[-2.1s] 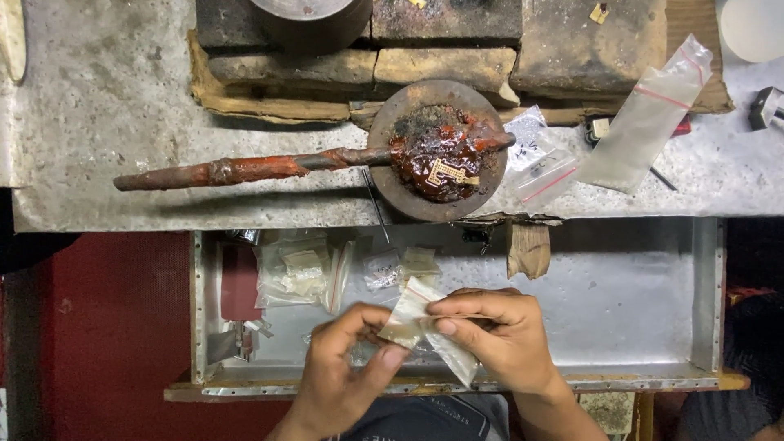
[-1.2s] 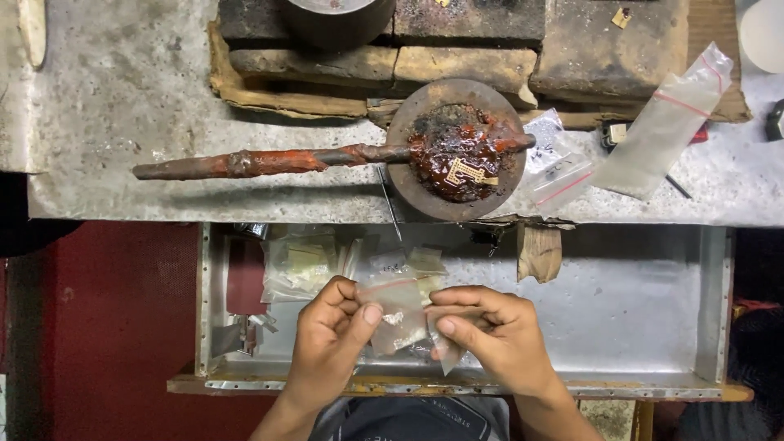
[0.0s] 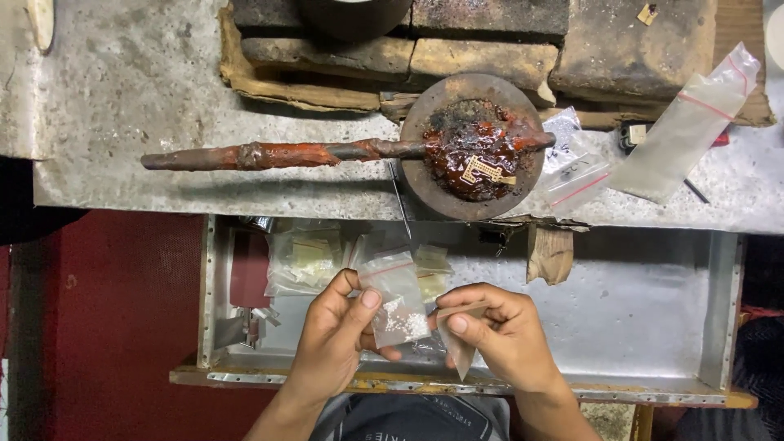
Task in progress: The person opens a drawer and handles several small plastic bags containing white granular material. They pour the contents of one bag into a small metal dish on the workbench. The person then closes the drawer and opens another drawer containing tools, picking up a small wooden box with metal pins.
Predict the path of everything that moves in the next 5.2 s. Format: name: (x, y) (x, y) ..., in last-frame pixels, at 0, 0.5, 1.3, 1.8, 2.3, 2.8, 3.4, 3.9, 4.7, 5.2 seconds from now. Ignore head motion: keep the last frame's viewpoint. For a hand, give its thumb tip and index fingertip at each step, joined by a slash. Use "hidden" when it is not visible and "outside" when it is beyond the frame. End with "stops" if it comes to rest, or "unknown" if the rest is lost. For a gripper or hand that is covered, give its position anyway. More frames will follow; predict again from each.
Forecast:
clear red-striped zip bag with a few white granules: (394, 299) (407, 300) (405, 310) (407, 316) (405, 312) (316, 262) (315, 256) (315, 256) hidden hidden
red-striped zip bag of white granules: (461, 336) (465, 346) (469, 342) (470, 343) (468, 341) (444, 299) (408, 299) (412, 314) (313, 255) (313, 255)
small orange-topped bag of white granules: (431, 263) (431, 263) (431, 263) (431, 263) (431, 263) (431, 263) (431, 263) (431, 263) (432, 281) (433, 282)
left hand: (377, 297)/(379, 291) (411, 324)/(397, 281) (397, 324)/(410, 292) (389, 327)/(407, 305) (388, 322)/(381, 280) (312, 268)/(291, 243) (400, 309)/(400, 314) (396, 321)/(394, 328) (306, 272)/(270, 249) (372, 295)/(370, 255)
right hand: (451, 321)/(440, 305) (441, 338)/(446, 307) (444, 331)/(453, 308) (446, 333)/(455, 308) (445, 332)/(454, 306) (470, 287)/(442, 268) (428, 304)/(427, 267) (439, 334)/(438, 288) (465, 288)/(465, 261) (456, 289)/(456, 283)

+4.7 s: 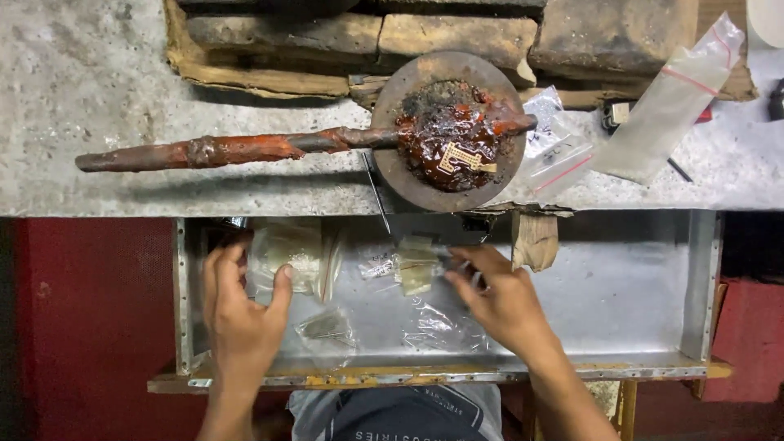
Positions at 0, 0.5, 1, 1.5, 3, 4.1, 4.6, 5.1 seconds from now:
clear marked bag of white granules: (418, 265) (416, 271) (409, 297) (391, 306) (366, 326) (295, 249) (286, 255) (286, 255)
small orange-topped bag of white granules: (416, 272) (416, 275) (420, 309) (426, 305) (418, 311) (424, 309) (405, 312) (413, 319)
left hand: (284, 270)/(245, 248) (354, 292)/(350, 250) (408, 318)/(405, 295) (369, 309)/(387, 279) (381, 324)/(376, 289) (310, 279)/(277, 252) (391, 333)/(390, 335) (390, 344)/(397, 349)
right hand: (451, 278)/(450, 250) (441, 280)/(441, 274) (428, 302)/(434, 268) (445, 296)/(448, 271) (444, 311)/(451, 282) (439, 307)/(439, 286) (414, 310)/(417, 292) (429, 301)/(430, 286)

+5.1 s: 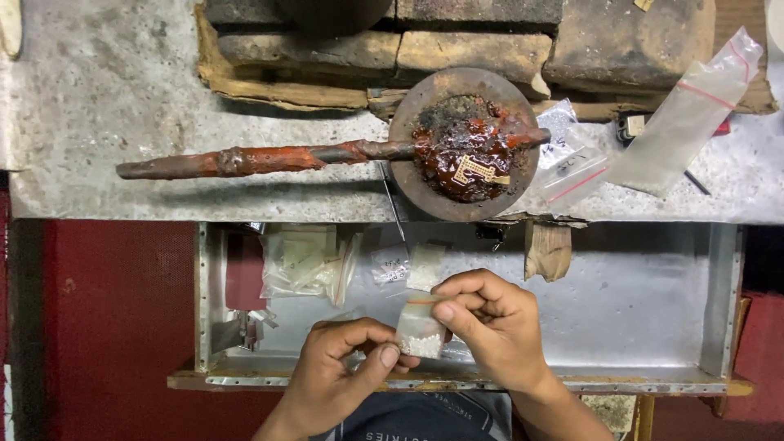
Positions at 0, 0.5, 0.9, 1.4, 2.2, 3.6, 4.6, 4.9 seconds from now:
small orange-topped bag of white granules: (421, 327) (424, 333) (324, 272) (308, 258) stops
small granule bag with circled number: (425, 266) (425, 266) (425, 266) (428, 274) (405, 310) (384, 282) (399, 291) (402, 291)
left hand: (399, 351)/(405, 356) (387, 363)/(404, 354) (305, 296)/(308, 279) (356, 297)/(345, 264) (383, 327)/(386, 283) (370, 306)/(364, 265) (377, 324)/(373, 279) (382, 327)/(376, 280)
right hand: (438, 309)/(439, 294) (445, 313)/(447, 299) (463, 269)/(465, 250) (441, 281)/(446, 278) (444, 302)/(446, 270) (456, 297)/(457, 286) (441, 304)/(449, 285) (439, 304)/(447, 283)

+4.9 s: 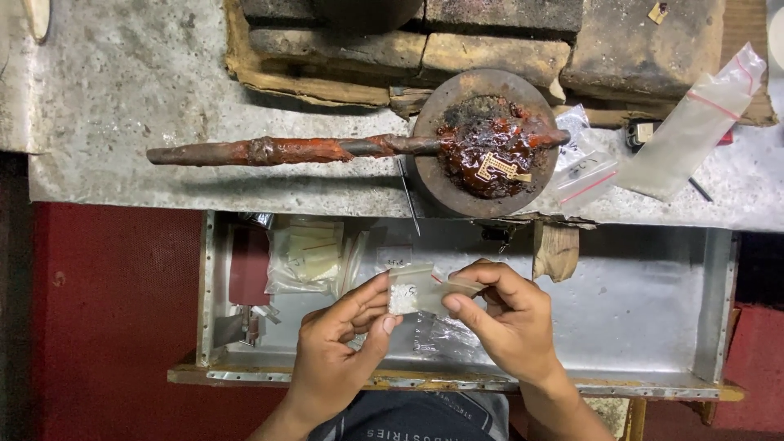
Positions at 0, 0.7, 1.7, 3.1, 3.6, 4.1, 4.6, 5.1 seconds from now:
small granule bag with circled number: (410, 289) (411, 293) (395, 264) (395, 264) hidden hidden hidden hidden
tiny red-striped bag of white granules: (453, 289) (436, 297) (417, 326) hidden hidden hidden hidden hidden
wooden tool drawer: hidden hidden hidden (414, 225) (504, 272) (468, 306) stops
red-handled pliers: hidden hidden hidden hidden (394, 329) (394, 329) (394, 329) (412, 331)
brown-handled pliers: hidden hidden hidden hidden hidden (395, 316) (395, 316) (428, 310)
left hand: (392, 323)/(386, 277) (406, 329)/(391, 277) (377, 337)/(392, 323) (138, 207)/(96, 198) (149, 307)/(121, 295) (188, 350)/(170, 333) (296, 342)/(294, 310) (286, 344)/(311, 303)
right hand: (448, 302)/(455, 281) (428, 315)/(439, 281) (435, 316)/(446, 309) (512, 266)/(532, 269) (491, 363)/(513, 372) (476, 422)/(500, 421) (509, 399)/(514, 379) (484, 336)/(459, 311)

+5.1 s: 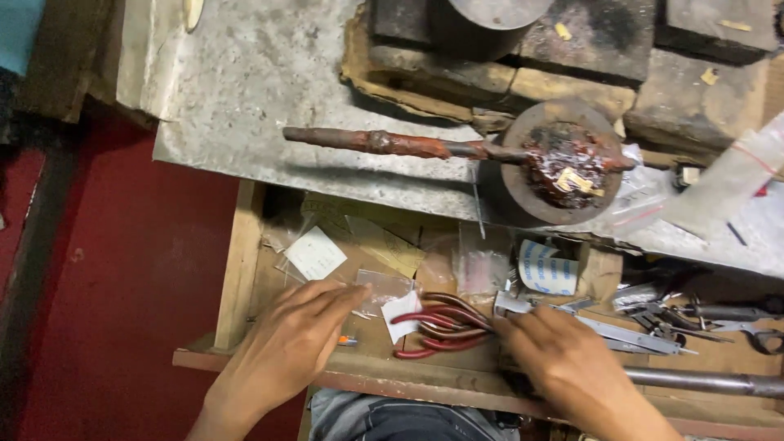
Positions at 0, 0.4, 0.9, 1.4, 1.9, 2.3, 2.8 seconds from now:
nearly empty clear zip bag: (382, 292) (378, 290) (310, 296) (260, 295) (260, 294) (249, 315) (258, 363)
brown-handled pliers: (459, 318) (474, 321) (473, 329) stops
clear bag with pink contents: (485, 263) (485, 263) (485, 263) (460, 275) (448, 291) stops
white paper with blue print: (548, 268) (548, 268) (548, 268) (548, 268) (554, 281) (537, 291) (537, 291)
left hand: (335, 325)/(364, 289) (353, 305)/(371, 268) (301, 302)/(301, 298) (256, 298)/(249, 294) (258, 295)/(248, 293) (253, 310)/(248, 311) (250, 369)/(239, 365)
right hand: (516, 346)/(496, 318) (496, 358)/(505, 327) (459, 326)/(479, 267) (419, 356)/(411, 317) (437, 318)/(472, 260) (437, 391)/(451, 338) (586, 428)/(599, 411)

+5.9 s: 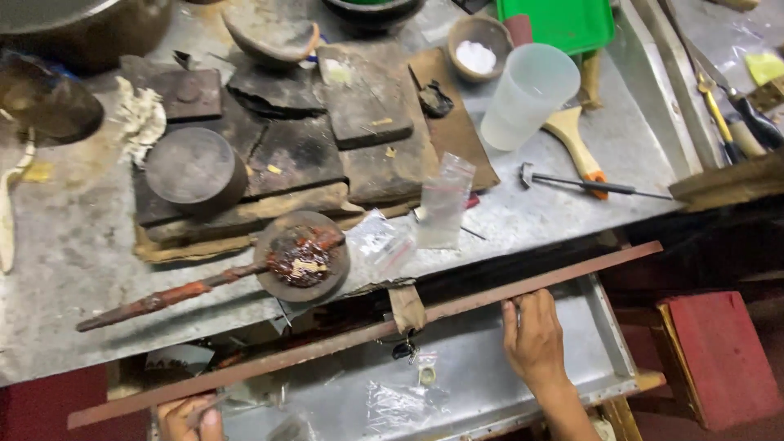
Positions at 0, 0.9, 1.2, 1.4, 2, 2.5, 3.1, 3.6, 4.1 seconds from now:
nearly empty clear zip bag: (214, 408) (203, 340) (137, 123) (121, 97) (144, 112) (134, 115) (141, 129) (129, 124) (104, 136)
left hand: (207, 404)/(208, 401) (173, 354)/(177, 344) (92, 127)/(140, 117) (33, 87)/(98, 101) (81, 126)/(111, 129) (114, 138)/(130, 143) (105, 149)/(118, 152) (110, 154)/(103, 161) (98, 127)/(114, 113)
right hand: (511, 303)/(515, 309) (302, 337)/(300, 260) (159, 116)/(160, 105) (167, 103)/(166, 89) (184, 111)/(184, 96) (135, 96)/(156, 108) (157, 136)/(159, 111) (160, 144)/(158, 109) (146, 147)/(139, 119)

